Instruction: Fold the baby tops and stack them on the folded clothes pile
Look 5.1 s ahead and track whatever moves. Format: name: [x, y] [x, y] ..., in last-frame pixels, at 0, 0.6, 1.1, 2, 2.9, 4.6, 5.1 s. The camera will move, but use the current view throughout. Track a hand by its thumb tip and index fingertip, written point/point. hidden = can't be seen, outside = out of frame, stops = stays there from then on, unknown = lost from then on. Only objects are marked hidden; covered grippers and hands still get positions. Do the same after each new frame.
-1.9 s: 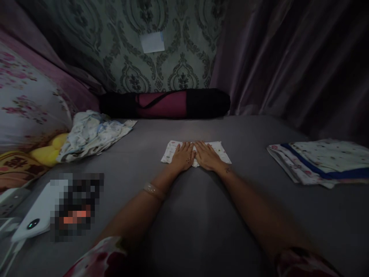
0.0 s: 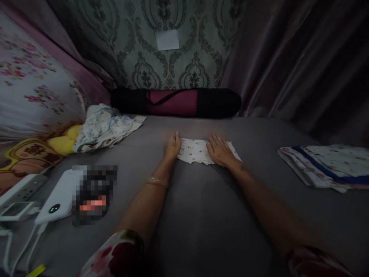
folded white baby top with small dark print: [204, 152] [208, 152] [208, 151] [206, 152] [206, 152] [227, 148] [301, 147]
right hand: [209, 146]/[210, 138] [195, 148]/[198, 141] [186, 147]/[190, 140] [198, 148]/[200, 140] [214, 149]/[217, 142] unknown

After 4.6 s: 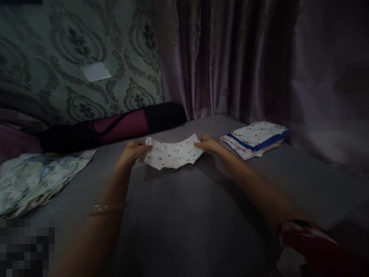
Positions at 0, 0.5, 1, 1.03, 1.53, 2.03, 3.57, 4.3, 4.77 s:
folded white baby top with small dark print: [173, 155] [229, 132] [264, 118] [262, 122] [261, 125] [255, 128] hidden hidden hidden
left hand: [152, 147]/[148, 149] [205, 130]/[200, 132] [238, 125]/[234, 127] [239, 125]/[235, 128] [239, 134]/[238, 137] [245, 141]/[245, 146] [115, 170]/[118, 171] [11, 212]/[2, 208] outside

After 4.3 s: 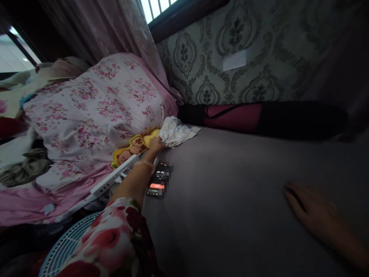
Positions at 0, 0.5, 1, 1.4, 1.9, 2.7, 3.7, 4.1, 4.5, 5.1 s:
white baby top with blue trim and ties: [176, 132] [174, 131] [203, 134] [226, 144] [263, 170] [260, 181] [263, 179] [265, 174] [273, 144] [271, 149]
left hand: [164, 145]/[162, 141] [166, 119]/[169, 121] [213, 103]/[213, 110] [265, 99]/[268, 98] [274, 140]/[281, 137] [289, 153]/[287, 150] [265, 157]/[262, 156] [271, 132]/[264, 134] [274, 92]/[270, 95] [268, 110]/[261, 111]
right hand: [286, 196]/[283, 175] [286, 194]/[279, 185] [289, 192]/[281, 185] [270, 160]/[267, 148] unknown

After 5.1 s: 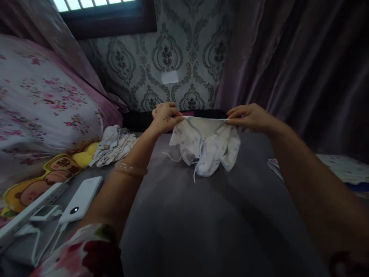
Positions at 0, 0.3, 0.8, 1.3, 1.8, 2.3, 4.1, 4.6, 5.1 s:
white baby top with blue trim and ties: [205, 144] [206, 137] [207, 146] [208, 142] [205, 131] [210, 168] [198, 173] stops
left hand: [188, 118]/[186, 119] [190, 118]/[188, 118] [188, 116]/[186, 119] [188, 113]/[189, 117] [186, 108]/[186, 112] [169, 115]/[170, 112] [184, 148]/[182, 147] [207, 159]/[208, 157] [203, 161]/[207, 155]
right hand: [225, 123]/[226, 124] [226, 122]/[226, 124] [227, 117]/[229, 119] [228, 122]/[228, 124] [229, 111]/[230, 112] [254, 128]/[251, 125] [216, 142]/[216, 155] [228, 159]/[231, 164] unknown

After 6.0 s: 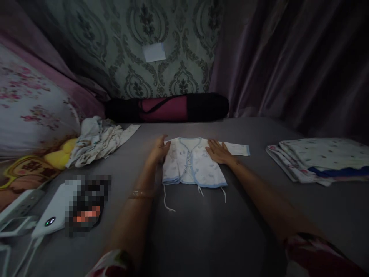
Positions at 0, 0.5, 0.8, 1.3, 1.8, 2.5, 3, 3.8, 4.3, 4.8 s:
left hand: [169, 141]/[168, 135] [157, 157]/[150, 161] [153, 156]/[152, 156] [137, 151]/[141, 150] [142, 149]/[137, 151] [136, 144]/[134, 144] [144, 143]/[143, 141] [166, 161]/[163, 163] [163, 177]/[164, 175] [156, 179]/[158, 173]

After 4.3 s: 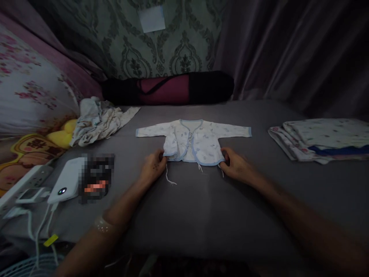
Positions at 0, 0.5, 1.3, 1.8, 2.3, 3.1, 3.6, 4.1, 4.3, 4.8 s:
left hand: [165, 157]/[166, 155] [159, 158]/[161, 153] [183, 154]/[182, 152] [179, 154]/[178, 155] [190, 148]/[189, 152] [176, 159]/[175, 153] [159, 162]/[161, 159] [153, 161]/[151, 164] [155, 137]/[156, 135] [173, 161]/[172, 156]
right hand: [221, 162]/[219, 152] [227, 163]/[222, 150] [197, 151]/[197, 153] [195, 154]/[197, 152] [196, 140]/[198, 142] [191, 145]/[186, 146] [190, 155]/[187, 156] [191, 155]/[188, 155] [203, 141]/[199, 141] [220, 170]/[224, 173]

